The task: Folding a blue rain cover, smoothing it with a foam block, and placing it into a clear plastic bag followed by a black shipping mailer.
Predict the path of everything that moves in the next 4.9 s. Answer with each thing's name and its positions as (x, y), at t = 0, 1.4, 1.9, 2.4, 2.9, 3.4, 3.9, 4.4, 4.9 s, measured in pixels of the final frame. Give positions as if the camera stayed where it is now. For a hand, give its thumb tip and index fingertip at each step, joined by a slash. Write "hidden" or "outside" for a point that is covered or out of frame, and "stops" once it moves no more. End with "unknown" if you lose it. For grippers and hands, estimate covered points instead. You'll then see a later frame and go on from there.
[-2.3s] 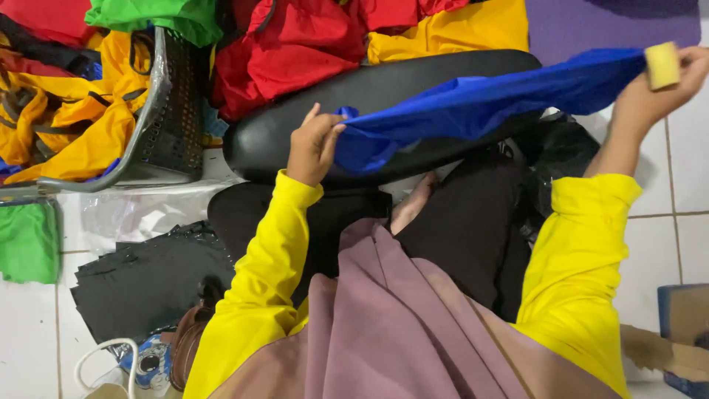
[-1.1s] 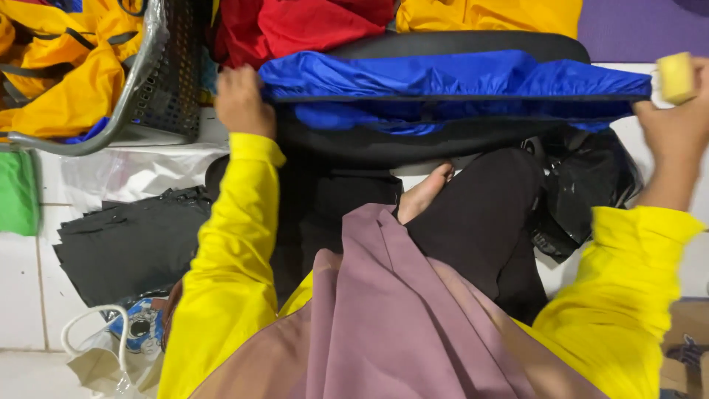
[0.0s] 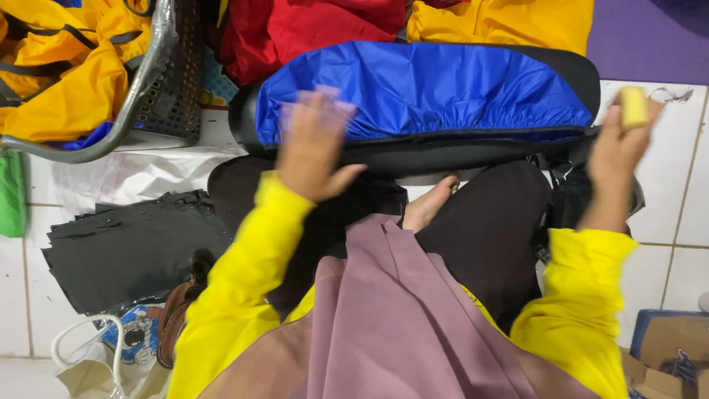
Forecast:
blue rain cover: (421, 93) (421, 93) (414, 92) (402, 83) (402, 108) (400, 108) (406, 104) (415, 114) (387, 94)
yellow foam block: (633, 107) (379, 62) (342, 59) (454, 70) (515, 80) (564, 115) (578, 156) (561, 157) (434, 128)
left hand: (362, 167)/(352, 107) (388, 148)/(376, 118) (347, 154)/(324, 65) (402, 160)/(401, 94) (417, 176)/(434, 133) (418, 173)/(438, 136) (420, 174)/(437, 136) (462, 148)/(488, 84) (414, 130)/(423, 92)
right hand: (608, 107)/(627, 98) (370, 59)/(373, 54) (333, 58)/(337, 62) (440, 65)/(460, 65) (502, 83)/(524, 85) (551, 114)/(562, 124) (578, 149)/(574, 152) (561, 149)/(562, 153) (432, 129)/(448, 127)

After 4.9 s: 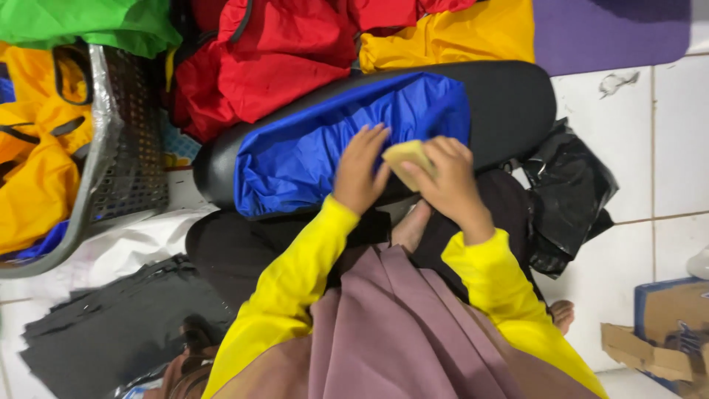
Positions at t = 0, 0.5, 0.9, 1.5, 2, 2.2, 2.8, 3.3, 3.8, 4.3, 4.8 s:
blue rain cover: (354, 135) (356, 145) (370, 135) (388, 131) (386, 123) (384, 126) (386, 123) (377, 126) (382, 122) (359, 122) (355, 121)
yellow foam block: (407, 162) (382, 155) (382, 151) (340, 115) (317, 156) (298, 112) (294, 82) (459, 91) (462, 146) (388, 149) (416, 138)
left hand: (388, 164)/(389, 129) (286, 209)/(235, 188) (331, 169)/(314, 154) (386, 178)/(390, 168) (393, 198)/(388, 171) (383, 189)/(381, 162) (392, 199)/(395, 171) (400, 201)/(408, 161) (397, 179)/(406, 160) (408, 195)/(405, 172) (388, 170)/(382, 151)
right hand: (405, 164)/(420, 159) (381, 159)/(394, 148) (379, 157)/(392, 146) (337, 106)/(334, 99) (318, 156)/(327, 145) (309, 118)/(312, 107) (285, 92)/(297, 79) (455, 102)/(468, 103) (457, 149)/(470, 151) (386, 151)/(397, 141) (414, 138)/(412, 121)

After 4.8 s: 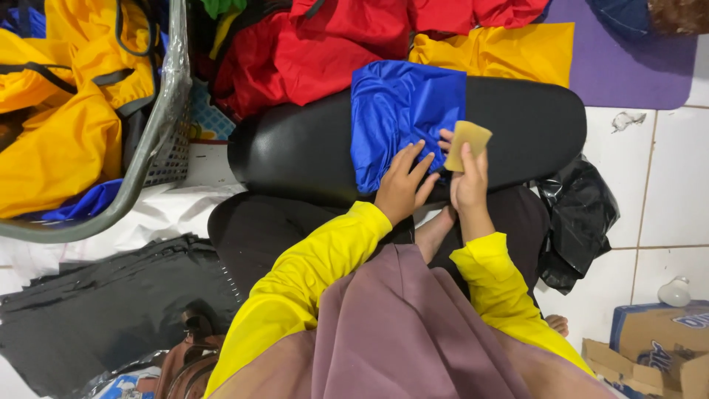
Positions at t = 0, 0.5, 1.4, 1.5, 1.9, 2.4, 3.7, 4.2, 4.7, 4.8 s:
blue rain cover: (407, 120) (403, 118) (418, 114) (421, 124) (413, 117) (398, 127) (420, 131) (424, 127) (414, 129) (427, 119)
yellow foam block: (468, 145) (418, 118) (517, 143) (501, 151) (387, 148) (413, 111) (496, 128) (488, 128) (422, 97) (376, 128)
left hand: (434, 173)/(432, 153) (422, 176)/(423, 161) (428, 170)/(427, 158) (408, 164)/(410, 157) (371, 153)/(372, 124) (392, 169)/(361, 128) (392, 179)/(383, 161) (411, 201)/(420, 162) (404, 209)/(418, 168) (402, 209)/(415, 170)
right hand: (467, 145)/(465, 128) (415, 122)/(427, 117) (517, 145)/(526, 130) (493, 154)/(506, 135) (387, 151)/(390, 138) (424, 124)/(426, 114) (491, 127)/(503, 138) (477, 129)/(481, 136) (415, 101)/(426, 112) (387, 122)/(397, 127)

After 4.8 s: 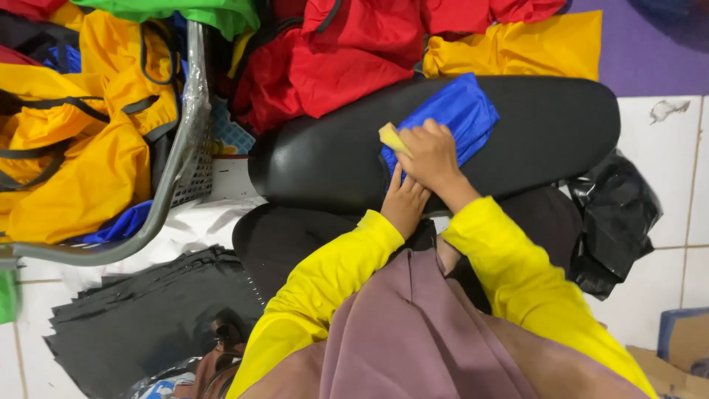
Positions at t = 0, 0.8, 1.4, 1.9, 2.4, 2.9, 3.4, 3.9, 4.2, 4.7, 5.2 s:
blue rain cover: (445, 124) (446, 140) (425, 156) (430, 155) (435, 143) (430, 143) (432, 147) (447, 161) (432, 162) (413, 225) (429, 234)
yellow foam block: (393, 139) (540, 123) (537, 141) (537, 141) (540, 133) (447, 114) (509, 139) (517, 149) (522, 154) stops
left hand: (423, 216)/(435, 177) (422, 176)/(425, 175) (409, 226)/(445, 173) (409, 160)/(411, 173) (443, 168)/(443, 131) (435, 171)/(419, 122) (441, 193)/(448, 142) (435, 156)/(436, 153) (421, 158)/(418, 155) (404, 225)/(403, 212) (230, 276)/(218, 274)
right hand: (403, 131)/(414, 136) (527, 123)/(544, 136) (479, 203)/(448, 179) (452, 167)/(452, 177) (508, 137)/(527, 127) (440, 112)/(445, 113) (511, 128)/(518, 120) (452, 182)/(460, 175) (530, 147)/(533, 139) (491, 216)/(431, 201) (439, 239)/(444, 212)

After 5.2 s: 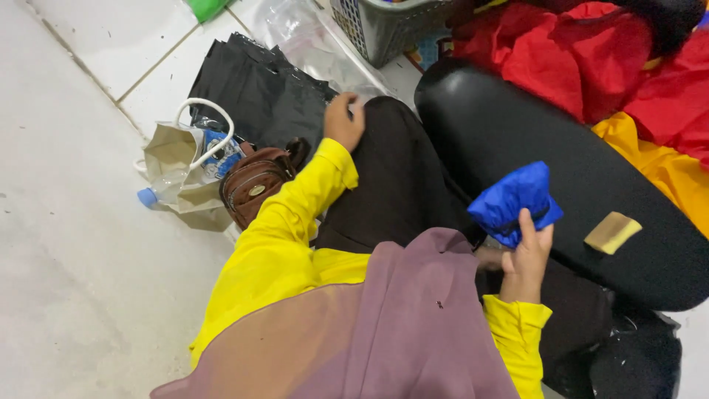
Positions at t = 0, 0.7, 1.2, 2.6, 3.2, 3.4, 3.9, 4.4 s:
blue rain cover: (515, 203) (560, 223) (564, 223) (542, 203) (586, 253) (555, 209) (611, 216) (609, 199)
black shipping mailer: (271, 105) (278, 102) (307, 91) (540, 105) (581, 113) (534, 118) (569, 123) (575, 119)
left hand: (362, 107)/(358, 99) (329, 141)/(319, 134) (312, 83)/(317, 78) (483, 180)/(523, 168) (505, 98)/(506, 81) (516, 58)/(531, 33) (538, 184)/(545, 168) (564, 174)/(563, 169)
right hand: (523, 209)/(542, 198) (574, 224)/(591, 227) (577, 225)/(596, 228) (533, 209)/(555, 194) (585, 244)/(585, 239) (566, 215)/(569, 207) (614, 221)/(639, 221) (593, 205)/(625, 220)

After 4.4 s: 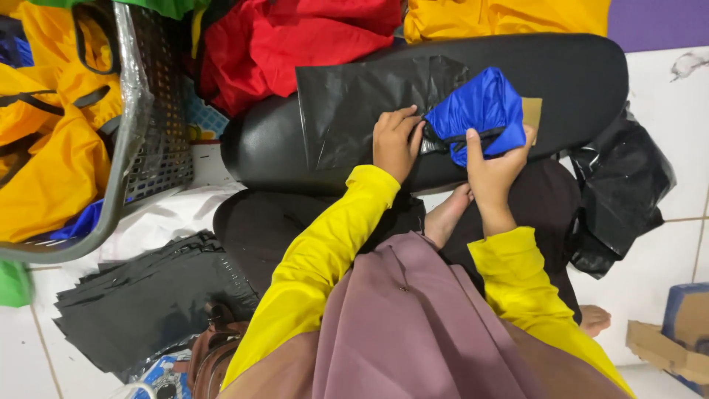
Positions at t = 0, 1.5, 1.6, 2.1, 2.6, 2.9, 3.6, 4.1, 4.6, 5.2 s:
blue rain cover: (481, 114) (450, 166) (445, 159) (409, 175) hidden hidden hidden hidden (356, 208) (395, 146)
black shipping mailer: (377, 111) (378, 111) (398, 87) (390, 96) (369, 93) (373, 96) (364, 106) (358, 184) (248, 216) (167, 295)
left hand: (425, 123)/(419, 120) (437, 151)/(444, 143) (430, 163)/(424, 146) (406, 189)/(403, 185) (398, 181)/(399, 189) (404, 190)/(402, 195) (363, 162)/(359, 145) (290, 164)/(298, 153) (176, 259)/(190, 265) (207, 205)/(180, 199)
right hand: (473, 130)/(510, 124) (458, 149)/(445, 138) (457, 146)/(457, 133) (431, 187)/(427, 168) (401, 163)/(401, 162) (390, 155)/(393, 156) (378, 151)/(389, 157) (361, 196)/(371, 197) (372, 224)/(358, 224) (419, 173)/(394, 153)

